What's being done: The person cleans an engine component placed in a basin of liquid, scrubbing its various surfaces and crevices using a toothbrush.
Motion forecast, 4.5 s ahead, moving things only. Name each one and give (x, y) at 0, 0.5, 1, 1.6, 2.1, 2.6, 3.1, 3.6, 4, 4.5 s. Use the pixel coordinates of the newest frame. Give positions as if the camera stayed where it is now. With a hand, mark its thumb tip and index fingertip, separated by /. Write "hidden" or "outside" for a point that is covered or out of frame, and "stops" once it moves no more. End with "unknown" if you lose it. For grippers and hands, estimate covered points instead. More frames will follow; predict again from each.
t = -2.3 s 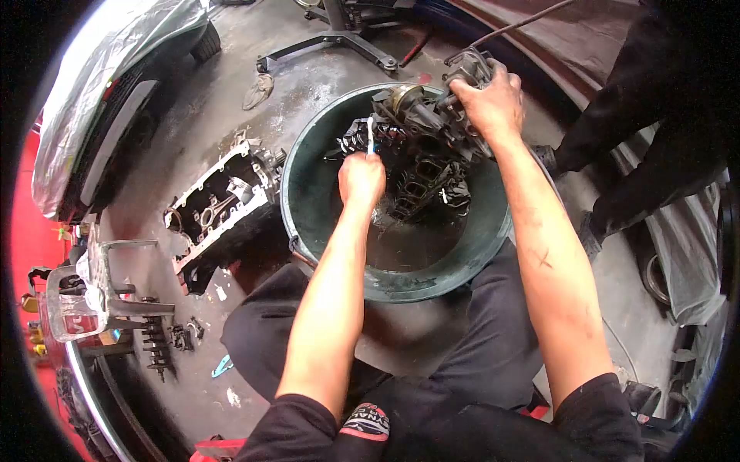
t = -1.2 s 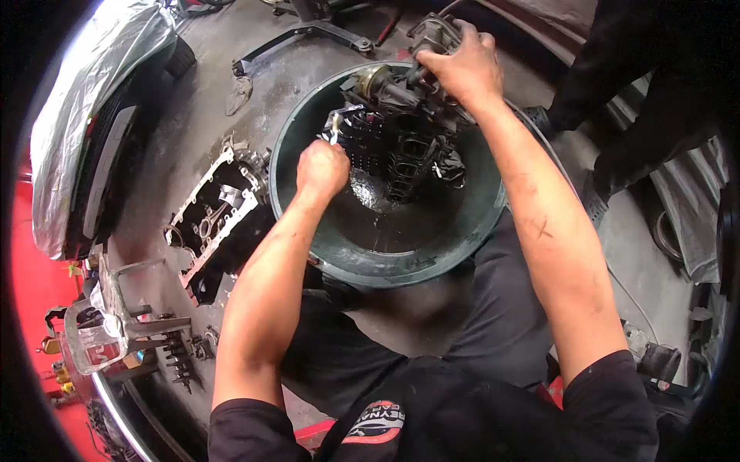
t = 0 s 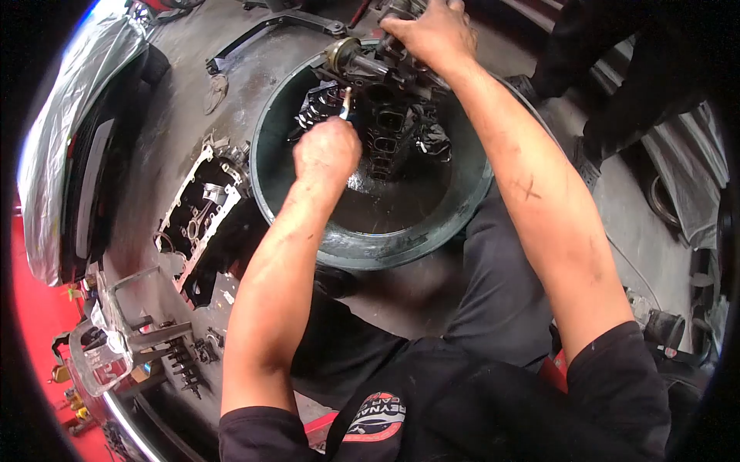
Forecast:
blue and white toothbrush: (346, 109) (340, 155) (336, 159) (325, 173) (326, 178) (384, 214) hidden hidden hidden hidden
black intake manifold with throttle body: (376, 102) (396, 97) (388, 89) (393, 98) (390, 95) (394, 88) (401, 94) stops
left hand: (348, 126)/(336, 139) (328, 170)/(311, 171) (322, 177)/(307, 177) (310, 194)/(302, 188) (314, 199)/(303, 197) (373, 252)/(370, 246) (384, 271)/(386, 266) (385, 276)/(386, 270) (382, 279)/(383, 272) (377, 276)/(379, 271)
right hand: (395, 19)/outside (414, 17)/outside (416, 17)/outside (429, 13)/outside (438, 14)/outside (448, 14)/outside (462, 14)/(486, 0) (466, 15)/(488, 5) stops

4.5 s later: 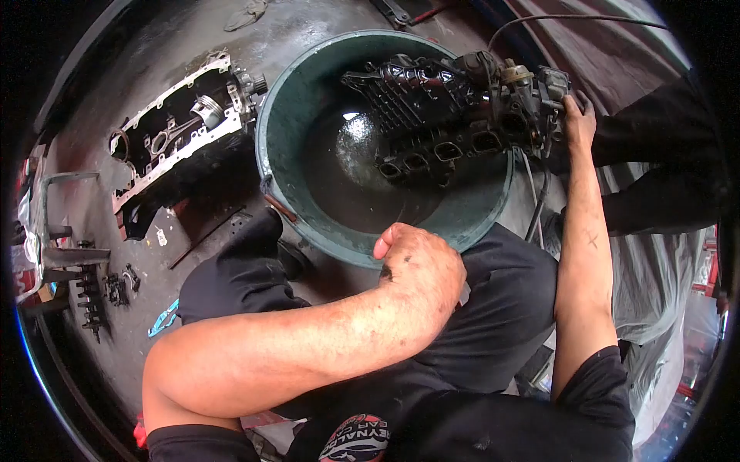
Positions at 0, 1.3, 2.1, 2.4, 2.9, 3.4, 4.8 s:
blue and white toothbrush: hidden hidden (439, 243) (441, 244) (448, 240) (446, 240) (427, 232)
black intake manifold with throttle body: (462, 112) (460, 112) (468, 109) (466, 107) (464, 106) (463, 107) (447, 116)
left hand: (419, 284)/(414, 279) (415, 283)/(409, 277) (412, 277)/(410, 259) (419, 277)/(414, 260) (417, 272)/(415, 250) (415, 275)/(415, 253) (410, 281)/(411, 255)
right hand: (564, 94)/(578, 93) (563, 93)/(574, 86) (561, 90)/(574, 84) (558, 87)/(577, 83) (554, 83)/(577, 77) (554, 86)/(575, 76) (558, 94)/(572, 75)

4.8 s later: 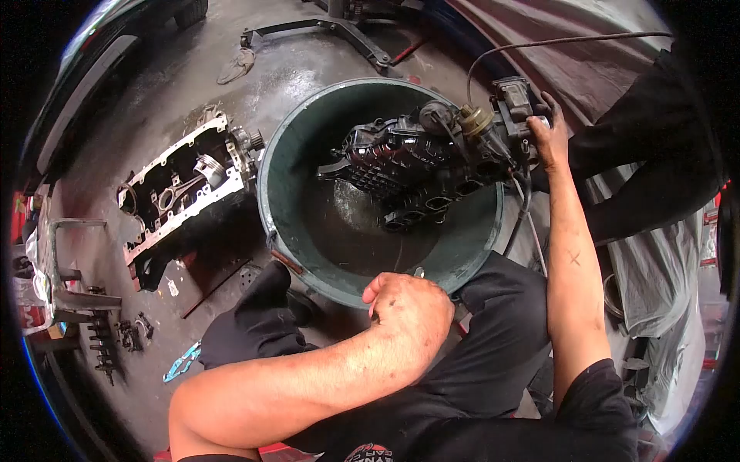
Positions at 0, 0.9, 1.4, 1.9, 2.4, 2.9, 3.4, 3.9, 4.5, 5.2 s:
blue and white toothbrush: (419, 274) (372, 129) (392, 133) (492, 157) (418, 279) (420, 277) (422, 278) (418, 271) (358, 160) (419, 122)
black intake manifold with throttle body: (430, 158) (435, 161) (446, 160) (439, 161) (434, 162) (432, 159) (429, 161) (425, 169) (425, 168) (437, 174)
left hand: (407, 319)/(406, 296) (350, 155)/(342, 144) (369, 152)/(361, 146) (468, 183)/(458, 172) (406, 302)/(402, 296) (405, 305)/(402, 298) (407, 306)/(405, 295) (404, 295)/(399, 287) (332, 176)/(318, 166) (428, 143)/(397, 150)

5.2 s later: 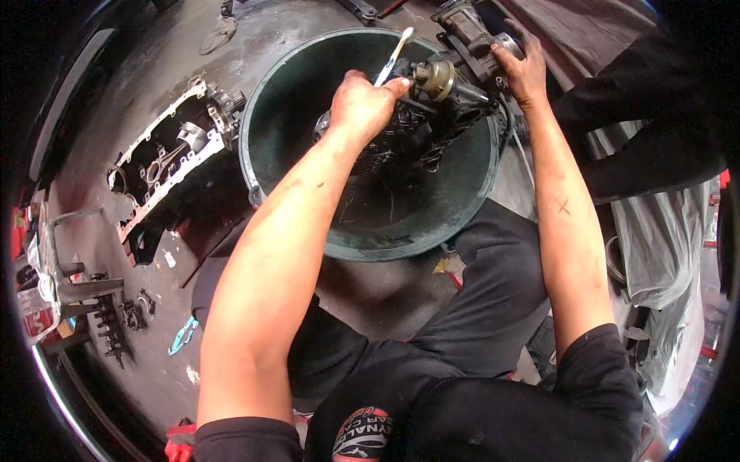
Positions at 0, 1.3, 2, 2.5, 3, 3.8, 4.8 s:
blue and white toothbrush: (392, 61) (457, 87) (446, 92) (409, 70) (378, 33) (351, 34) (339, 24)
black intake manifold with throttle body: (416, 113) (423, 110) (427, 93) (427, 101) (427, 100) (407, 91) (400, 87)
left hand: (402, 82)/(372, 92) (460, 113)/(408, 107) (441, 114)/(416, 117) (411, 93)/(399, 100) (383, 51)/(378, 64) (373, 46)/(354, 67) (353, 41)/(338, 55)
right hand: (494, 46)/(506, 21) (509, 24)/(497, 43) (507, 35)/(506, 45) (478, 50)/(486, 67) (477, 64)/(489, 70) (466, 65)/(506, 40) (383, 228)/(364, 193)

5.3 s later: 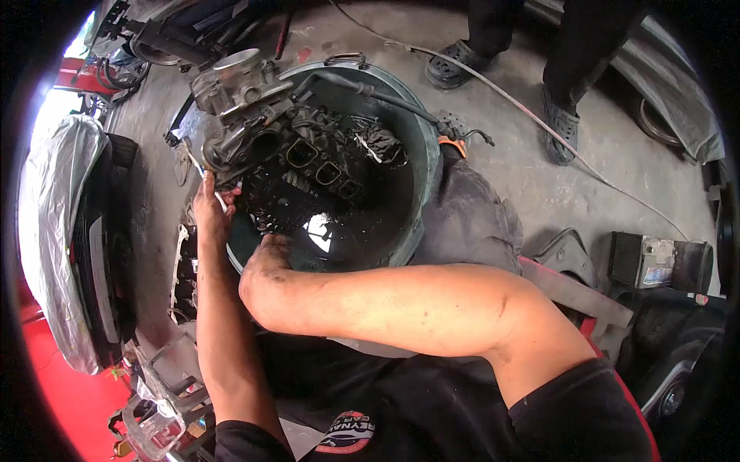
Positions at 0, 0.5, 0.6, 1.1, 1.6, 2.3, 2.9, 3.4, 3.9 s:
blue and white toothbrush: (201, 171) (204, 177) (205, 180) (202, 164) (199, 162) hidden hidden (199, 150) (200, 147)
black intake manifold with throttle body: (275, 156) (276, 155) (277, 155) (280, 152) (274, 154) (292, 151) (285, 144) (275, 144) (277, 141)
left hand: (208, 168)/(220, 173) (208, 175)/(220, 178) (207, 172)/(220, 176) (206, 166)/(221, 171) (212, 172)/(222, 174) (225, 121)/(233, 95) (258, 142)/(247, 115) (212, 158)/(223, 163) (213, 150)/(228, 160)
right hand: (298, 304)/(280, 282) (284, 300)/(270, 276) (284, 303)/(272, 280) (280, 298)/(266, 270) (224, 245)/(209, 216) (203, 164)/(194, 120) (212, 182)/(203, 139) (290, 302)/(282, 285) (293, 302)/(288, 288)

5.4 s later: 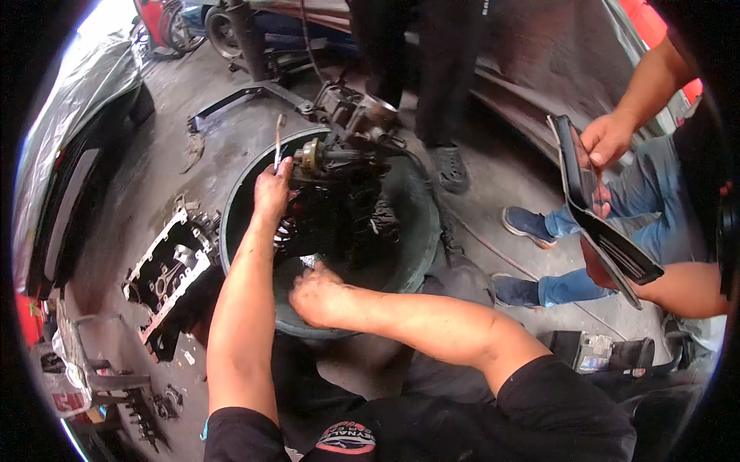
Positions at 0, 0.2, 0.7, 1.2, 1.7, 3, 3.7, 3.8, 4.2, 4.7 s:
blue and white toothbrush: (279, 146) (278, 146) (279, 145) (280, 145) (280, 147) hidden (315, 276) (309, 279) (303, 250) (304, 244)
black intake manifold with throttle body: (339, 173) (339, 176) (338, 180) (337, 176) (318, 188) (319, 210) stops
left hand: (287, 157)/(289, 170) (289, 156)/(288, 165) (291, 157)/(290, 166) (291, 158)/(291, 170) (289, 157)/(289, 170) (283, 295)/(283, 296) (317, 290)/(311, 287) (310, 292)/(307, 289) (308, 272)/(302, 269) (308, 263)/(303, 262)
right hand: (307, 308)/(307, 299) (308, 307)/(309, 298) (310, 307)/(307, 297) (309, 306)/(309, 295) (319, 180)/(328, 140) (319, 177)/(325, 146) (324, 174)/(334, 142) (329, 175)/(335, 142) (325, 175)/(335, 143) (324, 172)/(333, 143)

